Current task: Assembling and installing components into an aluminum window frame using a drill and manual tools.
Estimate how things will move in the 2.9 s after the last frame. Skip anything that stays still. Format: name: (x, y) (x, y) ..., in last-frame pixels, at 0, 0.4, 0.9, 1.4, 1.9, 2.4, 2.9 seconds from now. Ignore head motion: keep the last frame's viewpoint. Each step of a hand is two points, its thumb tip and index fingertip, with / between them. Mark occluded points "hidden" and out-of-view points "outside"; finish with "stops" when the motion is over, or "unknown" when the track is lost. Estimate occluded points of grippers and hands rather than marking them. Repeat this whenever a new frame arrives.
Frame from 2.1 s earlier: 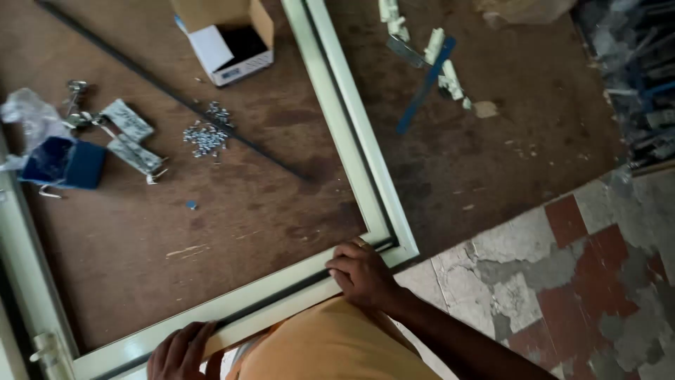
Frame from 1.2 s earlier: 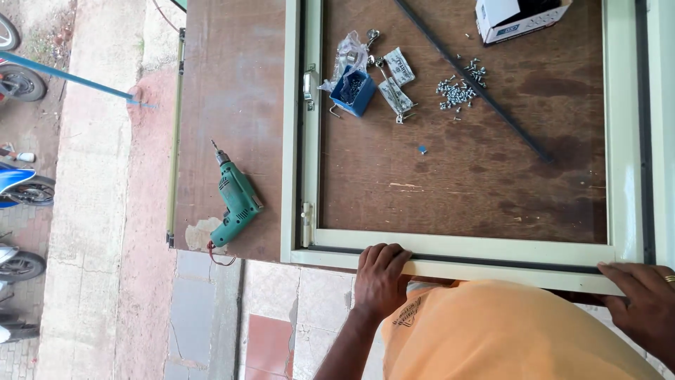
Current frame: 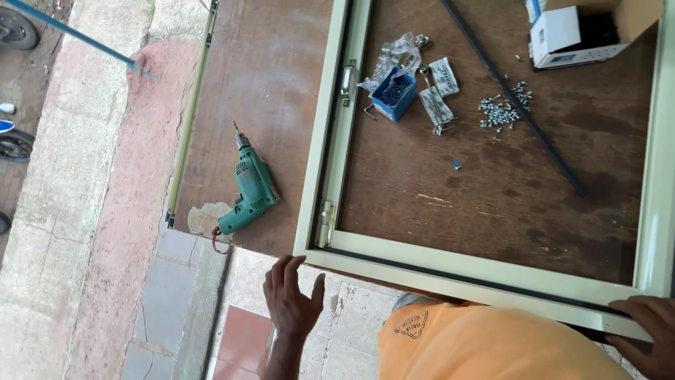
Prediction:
white aluminum window frame: (475, 272) (464, 270) (387, 262) (383, 289) (390, 291) stops
long black strip: (475, 286) (475, 286) (475, 286) (475, 286) (368, 269) (361, 263) (365, 264)
left hand: (321, 276)/(303, 258) (321, 284)/(312, 276) (274, 252)/(237, 243) (274, 256)/(264, 248) (286, 253)/(275, 248) stops
right hand: (612, 337)/(615, 304) (508, 307)/(521, 290) (380, 259)/(391, 251) (323, 249)/(326, 234) (312, 248)/(313, 240) (305, 251)/(299, 246) (315, 250)/(301, 247)

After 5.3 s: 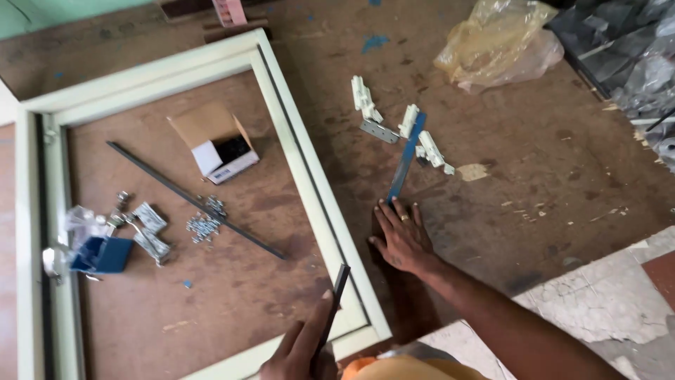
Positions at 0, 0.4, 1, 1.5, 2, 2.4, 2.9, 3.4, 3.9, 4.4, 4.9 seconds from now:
long black strip: (333, 306) (414, 288) (515, 268) (653, 192) (674, 178) (674, 175) outside outside outside outside outside
blue hacksaw blade: (407, 157) (452, 198) (482, 200) outside outside outside outside outside outside outside outside
left hand: (315, 352)/(323, 296) (409, 317)/(406, 274) (498, 286)/(511, 259) outside outside outside outside outside outside outside outside
right hand: (374, 239)/(379, 208) (449, 232)/(463, 209) (506, 235)/(507, 232) outside outside outside outside outside outside outside outside

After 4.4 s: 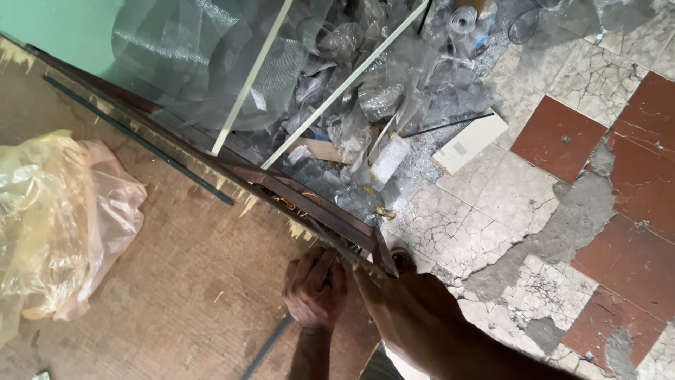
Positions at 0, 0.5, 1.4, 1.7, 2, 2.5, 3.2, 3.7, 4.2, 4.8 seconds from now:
long black strip: (274, 337) (273, 336) (245, 354) (245, 353) (253, 352) (256, 349) (255, 346) (256, 347) (257, 345) (249, 344)
blue hacksaw blade: (340, 248) (332, 243) (335, 240) (325, 233) (339, 240) (337, 246) (332, 239) (331, 239) (329, 233) (319, 228)
right hand: (373, 290)/(356, 260) (375, 287)/(350, 254) (403, 308)/(362, 252) (388, 286)/(360, 246) (385, 276)/(360, 239) (389, 284)/(359, 244) (391, 281)/(355, 248) (378, 272)/(347, 246) (378, 273)/(340, 239) (367, 272)/(339, 235)

